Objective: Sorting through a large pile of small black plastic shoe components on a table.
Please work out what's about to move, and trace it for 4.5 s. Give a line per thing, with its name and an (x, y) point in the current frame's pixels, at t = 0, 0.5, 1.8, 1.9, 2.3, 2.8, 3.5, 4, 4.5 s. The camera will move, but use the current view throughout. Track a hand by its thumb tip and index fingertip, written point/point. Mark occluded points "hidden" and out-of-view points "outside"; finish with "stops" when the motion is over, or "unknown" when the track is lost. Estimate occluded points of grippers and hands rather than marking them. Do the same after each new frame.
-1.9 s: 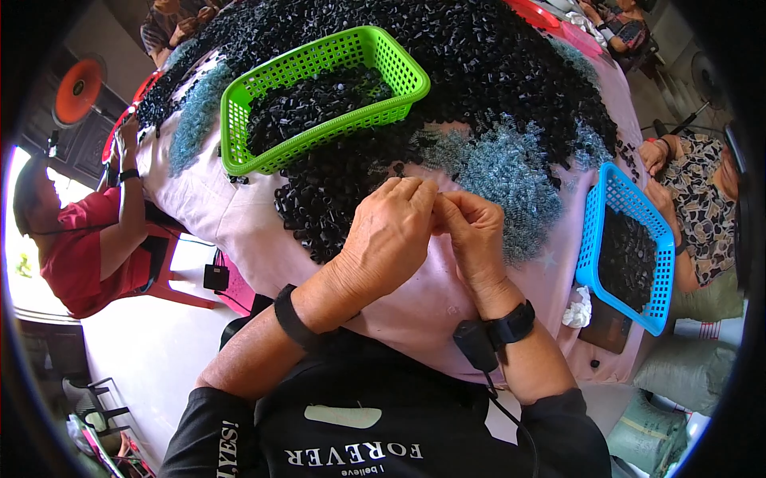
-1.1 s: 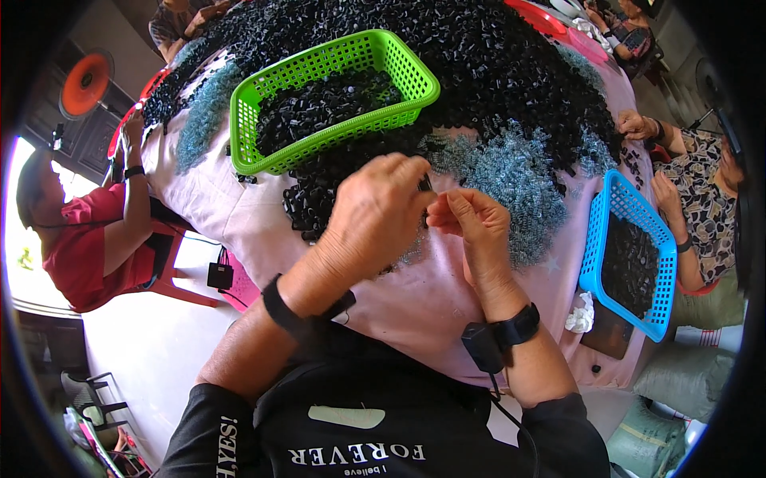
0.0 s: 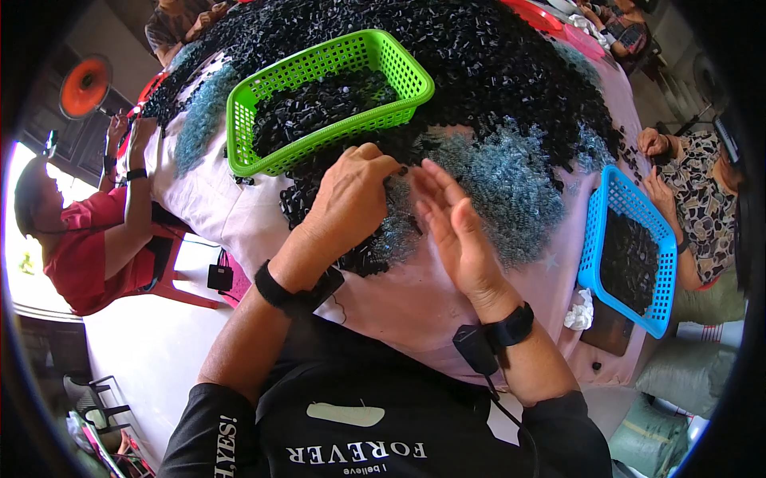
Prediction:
small black plastic cap: hidden hidden (427, 260) (427, 260) (419, 246) (407, 228) (418, 205) (436, 196) (442, 197)
left hand: (372, 182)/(396, 171) (386, 218)/(409, 212) (390, 215)/(403, 207) (402, 234)/(413, 227) (431, 268)/(434, 262) (406, 232)/(413, 213) (405, 207)/(408, 197) (396, 236)/(411, 223) (384, 196)/(384, 193)
right hand: (461, 200)/(421, 168) (499, 205)/(452, 151) (448, 189)/(435, 173) (462, 183)/(437, 164) (475, 186)/(429, 167) (448, 190)/(427, 175) (421, 209)/(416, 197) (442, 197)/(429, 193) (446, 193)/(432, 190)

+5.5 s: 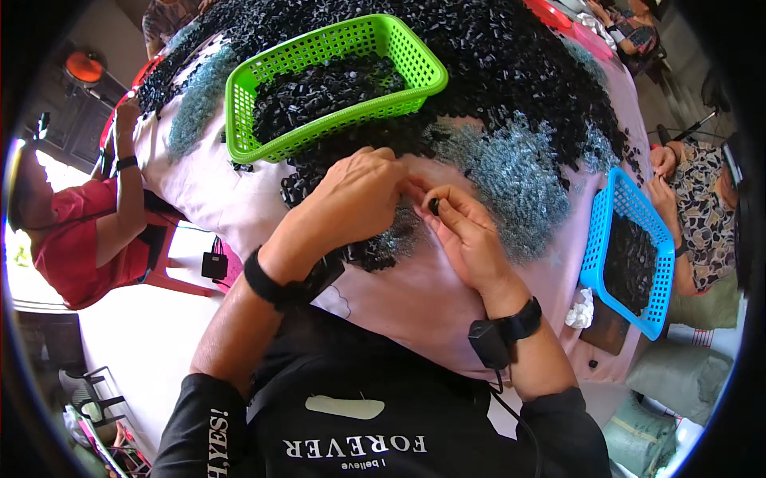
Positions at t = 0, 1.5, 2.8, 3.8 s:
small black plastic cap: (433, 206) (461, 200) (459, 197) (472, 197)
small black plastic piece: hidden (413, 184) (412, 201) hidden
left hand: (391, 192)/(396, 189) (399, 188)/(412, 179) (399, 203)/(403, 196) (371, 253)/(378, 249)
right hand: (440, 198)/(424, 198) (474, 197)/(459, 189) (467, 199)/(457, 191) (479, 197)/(465, 187)

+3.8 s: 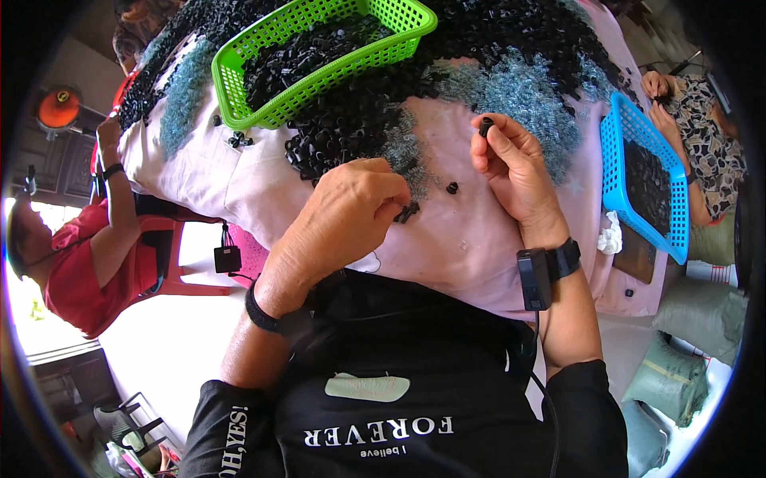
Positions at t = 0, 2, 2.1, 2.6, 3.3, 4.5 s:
small black plastic cap: (486, 127) (490, 138) (480, 144) (460, 163) (468, 152) (455, 166)
left hand: (392, 203)/(399, 198) (356, 162)/(368, 146) (360, 164)/(369, 157) (372, 134)/(378, 128) (385, 138)/(397, 120) (389, 131)/(398, 123)
right hand: (491, 129)/(476, 123) (493, 138)/(482, 136) (482, 143)/(472, 144) (457, 165)/(449, 167) (466, 160)/(455, 152) (453, 164)/(446, 173)

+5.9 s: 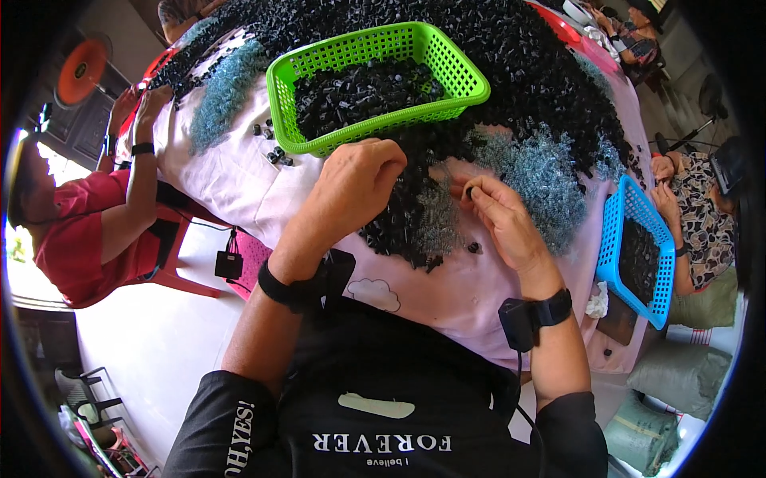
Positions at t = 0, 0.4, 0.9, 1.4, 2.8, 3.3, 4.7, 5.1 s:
small black plastic cap: (469, 192) (492, 191) (476, 205) (478, 205) (483, 200) (488, 194) (500, 189) (490, 197)
left hand: (395, 166)/(398, 160) (400, 176)/(406, 166) (399, 172)/(395, 169) (407, 190)/(421, 178) (394, 162)/(399, 154) (409, 143)/(415, 142) (447, 161)/(456, 153) (427, 167)/(433, 159)
right hand: (473, 190)/(458, 198) (495, 187)/(481, 194) (474, 211)/(469, 197) (476, 209)/(470, 201) (480, 207)/(474, 200) (484, 196)/(476, 187) (500, 186)/(497, 181) (486, 196)/(483, 191)

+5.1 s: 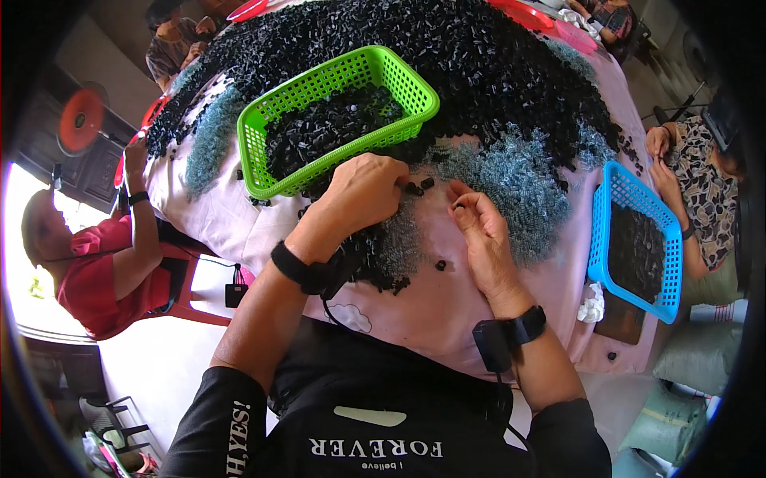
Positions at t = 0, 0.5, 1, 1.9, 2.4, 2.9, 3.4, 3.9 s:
small black plastic cap: (458, 209) (456, 213) (445, 215) (444, 224) (441, 221) (448, 221) (452, 220) (456, 216)
left hand: (393, 188)/(399, 179) (404, 165)/(409, 146) (387, 181)/(381, 175) (360, 191)/(365, 177) (359, 187)/(368, 176) (355, 193)/(360, 182) (352, 197)/(356, 191) (340, 193)/(343, 186)
right hand: (454, 209)/(451, 204) (452, 209)/(445, 202) (445, 211)/(440, 207) (448, 215)/(439, 214) (442, 214)/(434, 214) (449, 216)/(441, 213) (452, 213)/(445, 215) (456, 212)/(451, 210)

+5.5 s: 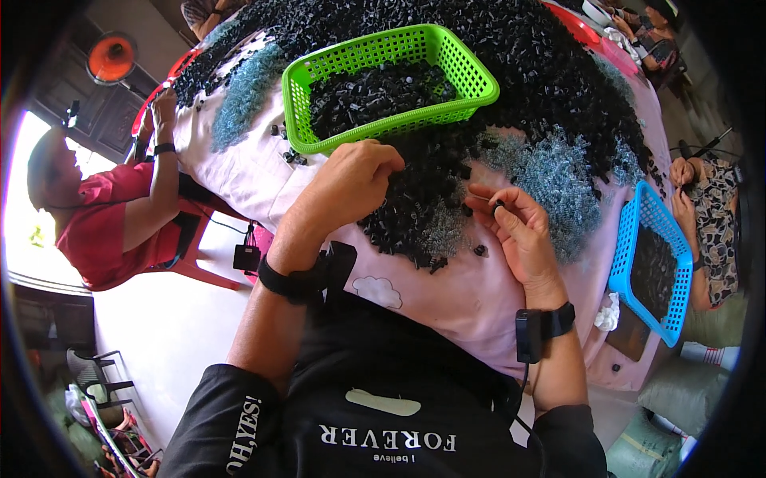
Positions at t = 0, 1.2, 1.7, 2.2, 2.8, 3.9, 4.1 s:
left hand: (384, 171)/(397, 165) (379, 178)/(390, 169) (370, 164)/(384, 152) (385, 156)/(405, 142) (398, 175)/(421, 164) (453, 230)/(474, 218) (478, 275)/(506, 250)
right hand: (495, 209)/(493, 200) (488, 221)/(486, 214) (489, 216)/(487, 206) (488, 217)/(486, 210) (495, 206)/(493, 197) (509, 202)/(500, 198) (511, 199)/(502, 196)

